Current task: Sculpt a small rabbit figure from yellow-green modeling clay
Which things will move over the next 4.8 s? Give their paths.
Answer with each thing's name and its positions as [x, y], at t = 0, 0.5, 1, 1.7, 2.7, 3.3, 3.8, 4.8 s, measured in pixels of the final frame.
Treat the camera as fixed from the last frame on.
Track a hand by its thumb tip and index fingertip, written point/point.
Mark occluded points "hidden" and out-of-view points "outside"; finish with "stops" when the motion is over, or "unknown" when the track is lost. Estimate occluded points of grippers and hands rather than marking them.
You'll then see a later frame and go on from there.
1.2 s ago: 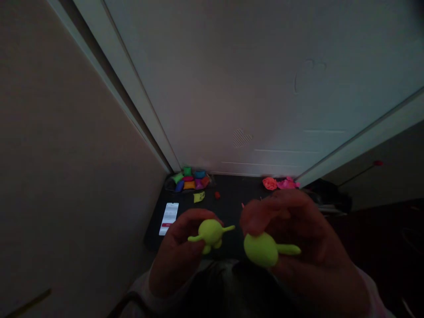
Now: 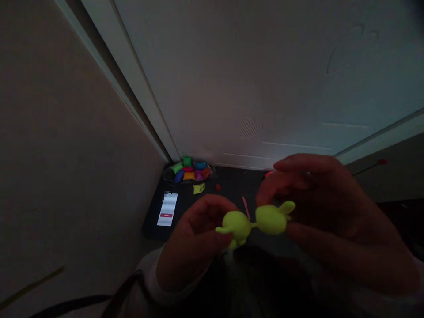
yellow-green clay rabbit body: [236, 227] [241, 231] [228, 228] [228, 218] [228, 212] [226, 219] stops
yellow-green clay rabbit head with ears: [271, 220] [261, 224] [240, 212] [238, 204] [235, 200] [235, 205] stops
left hand: [239, 239]/[233, 213] [244, 250]/[236, 218] [226, 232]/[228, 214] [224, 218]/[225, 206] [223, 212]/[225, 202] [226, 228]/[220, 206] [225, 229]/[221, 207] [218, 214]/[221, 205]
right hand: [279, 225]/[282, 168] [274, 245]/[272, 193] [243, 223]/[241, 186] [243, 214]/[243, 179] [238, 208]/[236, 180] [237, 211]/[238, 183] [238, 215]/[240, 184] [237, 212]/[239, 188]

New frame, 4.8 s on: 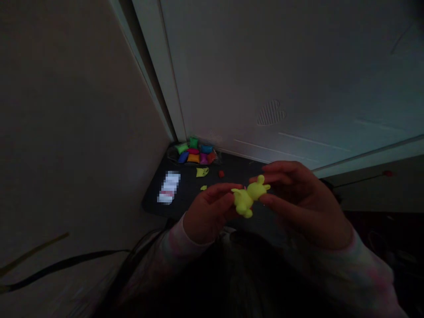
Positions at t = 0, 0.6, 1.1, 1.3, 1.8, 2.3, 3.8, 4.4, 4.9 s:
yellow-green clay rabbit body: [243, 202] [239, 201] [234, 197] [238, 198] [240, 201] [241, 198] [247, 231] [234, 198] [229, 190]
yellow-green clay rabbit head with ears: [256, 190] [250, 189] [238, 183] [242, 185] [247, 187] [248, 185] [273, 240] [252, 199] [240, 183]
left hand: [237, 197]/[240, 188] [234, 196]/[238, 188] [228, 193]/[235, 184] [229, 195]/[235, 185] [230, 199]/[235, 187] [233, 197]/[235, 185] [243, 244]/[254, 218] [234, 199]/[233, 188] [224, 190]/[228, 182]
right hand: [260, 198]/[266, 171] [252, 200]/[257, 174] [262, 186]/[260, 172] [261, 189]/[254, 176] [247, 195]/[248, 180] [248, 192]/[248, 179] [277, 242]/[267, 231] [250, 210]/[248, 191] [236, 192]/[234, 180]

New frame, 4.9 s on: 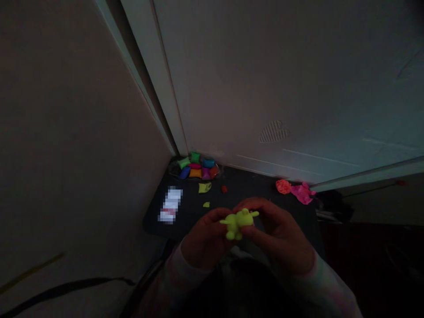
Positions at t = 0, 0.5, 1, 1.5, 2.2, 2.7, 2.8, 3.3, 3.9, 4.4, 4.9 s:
yellow-green clay rabbit body: [233, 226] [233, 211] [224, 214] [224, 221] [231, 256] [226, 255] [221, 256] [226, 265] [230, 269] [243, 271] [251, 270]
yellow-green clay rabbit head with ears: [244, 218] [242, 204] [232, 208] [231, 209] [242, 241] [234, 236] [230, 237] [233, 242] [234, 243] [245, 245] [251, 248]
left hand: [229, 227]/[231, 215] [229, 209]/[232, 202] [222, 213]/[224, 206] [215, 214]/[220, 206] [220, 251]/[221, 239] [220, 267]/[215, 243] [217, 269]/[211, 243] [222, 278]/[213, 245] [225, 274]/[221, 257] [235, 280]/[232, 258] [232, 261]/[231, 250]
right hand: [241, 229]/[238, 214] [237, 213]/[236, 201] [228, 216]/[226, 206] [242, 218]/[232, 201] [265, 262]/[248, 239] [243, 271]/[231, 242] [237, 267]/[226, 243] [234, 275]/[225, 251] [240, 273]/[228, 255] [255, 275]/[239, 254] [262, 269]/[250, 251]

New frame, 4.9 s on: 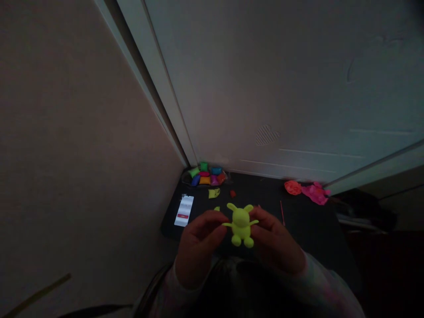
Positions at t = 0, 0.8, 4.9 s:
yellow-green clay rabbit body: [241, 232] [244, 227] [244, 209]
yellow-green clay rabbit head with ears: [240, 217] [240, 215] [242, 205]
left hand: [226, 226]/[226, 221] [233, 225]/[233, 221] [218, 203]/[219, 202]
right hand: [248, 230]/[240, 220] [251, 224]/[242, 213] [247, 232]/[247, 233]

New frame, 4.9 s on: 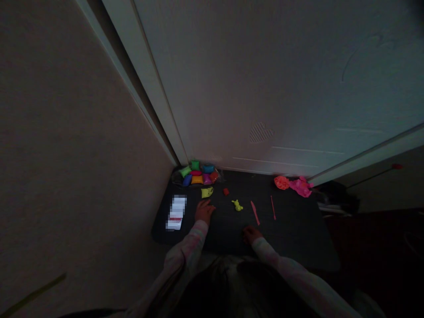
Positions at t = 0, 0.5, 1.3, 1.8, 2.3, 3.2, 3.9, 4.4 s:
small yellow-green clay lump: hidden [212, 210] [226, 221] [228, 226] [234, 219] [233, 228] [231, 222] [233, 217]
left hand: [211, 202]/[212, 201] [212, 204]/[212, 203] [226, 214]/[228, 211] [231, 225]/[228, 216] [235, 225]/[232, 211] [238, 231]/[236, 221] [234, 222]/[228, 227] [229, 216]/[228, 210]
right hand: [240, 228]/[240, 229] [241, 228]/[241, 229] [228, 228]/[224, 216] [230, 231]/[223, 219] [239, 222]/[228, 218] [238, 226]/[233, 227] [236, 225]/[233, 222] [243, 221]/[240, 217]

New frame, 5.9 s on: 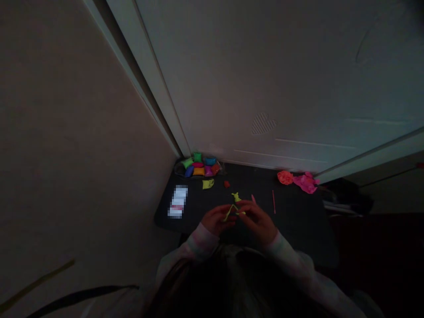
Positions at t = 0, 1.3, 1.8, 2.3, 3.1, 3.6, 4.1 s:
small yellow-green clay lump: [229, 213] hidden hidden hidden [211, 202] [212, 199] [203, 197]
thin yellow-green clay strip: hidden [236, 212] [236, 211] [235, 212] [230, 210] [220, 208] [214, 208]
left hand: [229, 216]/[232, 208] [215, 204]/[217, 205] unknown
right hand: [239, 215]/[239, 215] [236, 207]/[238, 209] [236, 207]/[237, 208] [236, 207]/[237, 210] [232, 206]/[233, 208] [224, 206]/[224, 207] [215, 204]/[220, 207]

